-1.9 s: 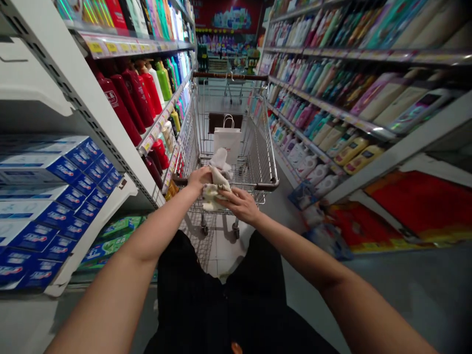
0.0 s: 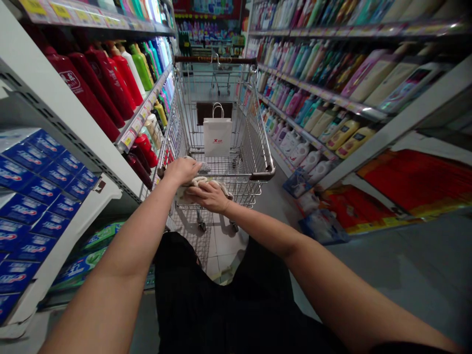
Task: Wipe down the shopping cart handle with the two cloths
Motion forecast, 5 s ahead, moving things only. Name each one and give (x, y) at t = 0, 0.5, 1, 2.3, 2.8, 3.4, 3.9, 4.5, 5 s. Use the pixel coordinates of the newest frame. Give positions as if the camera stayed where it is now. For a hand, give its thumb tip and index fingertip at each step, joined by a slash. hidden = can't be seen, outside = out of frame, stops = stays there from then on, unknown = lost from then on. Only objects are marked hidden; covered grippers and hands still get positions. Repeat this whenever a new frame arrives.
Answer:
metal shopping cart: (216, 143) (216, 142) hidden (223, 153) (223, 156) (232, 153) (246, 148) (256, 152) (256, 154)
grey cloth: (199, 167) (205, 169) hidden (208, 168) (192, 164) (183, 147) (251, 154) (201, 149) (250, 134)
cream cloth: (195, 190) (213, 197) (214, 175) (262, 165) (252, 172) (240, 163) (289, 156) (336, 173) (333, 177)
right hand: (195, 199)/(186, 196) (210, 209)/(204, 208) (218, 195)/(210, 195) (264, 155)/(258, 158) (251, 161)/(251, 163) (253, 160)/(242, 157) (293, 147)/(284, 131) (354, 168)/(352, 151) (362, 160)/(364, 155)

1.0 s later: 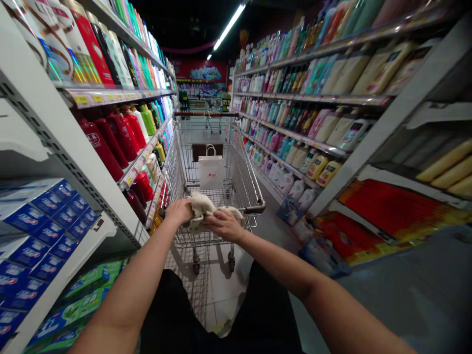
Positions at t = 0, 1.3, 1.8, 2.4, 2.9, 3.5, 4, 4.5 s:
metal shopping cart: hidden (215, 189) (214, 191) (222, 189) (234, 185) (242, 188) stops
grey cloth: hidden (201, 203) (187, 199) (180, 184) (237, 190) (195, 186) (236, 173) (210, 167)
cream cloth: (206, 209) (250, 197) (241, 205) (229, 198) (271, 190) (311, 205) (311, 207) (276, 226)
right hand: (210, 228)/(203, 228) (250, 190)/(246, 192) (240, 194)/(240, 196) (240, 195)/(230, 192) (273, 182)/(264, 170) (323, 200)/(319, 186) (329, 193)/(330, 189) (285, 210)/(285, 203)

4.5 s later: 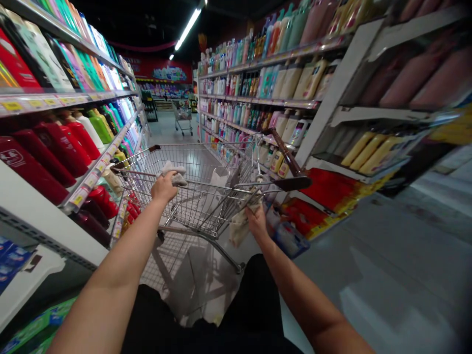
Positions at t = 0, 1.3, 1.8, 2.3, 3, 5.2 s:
metal shopping cart: (206, 192) hidden hidden (174, 185) (176, 184) (176, 195)
grey cloth: (174, 174) hidden hidden (132, 210) (141, 174) (171, 194)
cream cloth: (242, 222) (182, 220) (174, 209) (205, 205) (197, 213) (235, 173)
right hand: (247, 206)/(248, 199) (195, 214)/(180, 214) (175, 218)/(166, 221) (213, 195)/(207, 187) (199, 212)/(194, 210) (242, 170)/(241, 172)

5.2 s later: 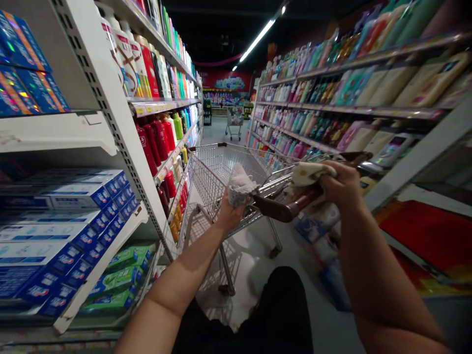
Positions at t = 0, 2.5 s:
grey cloth: (240, 185) (226, 193)
cream cloth: (310, 179) (234, 184)
right hand: (321, 176)/(317, 178) (239, 191)/(233, 179)

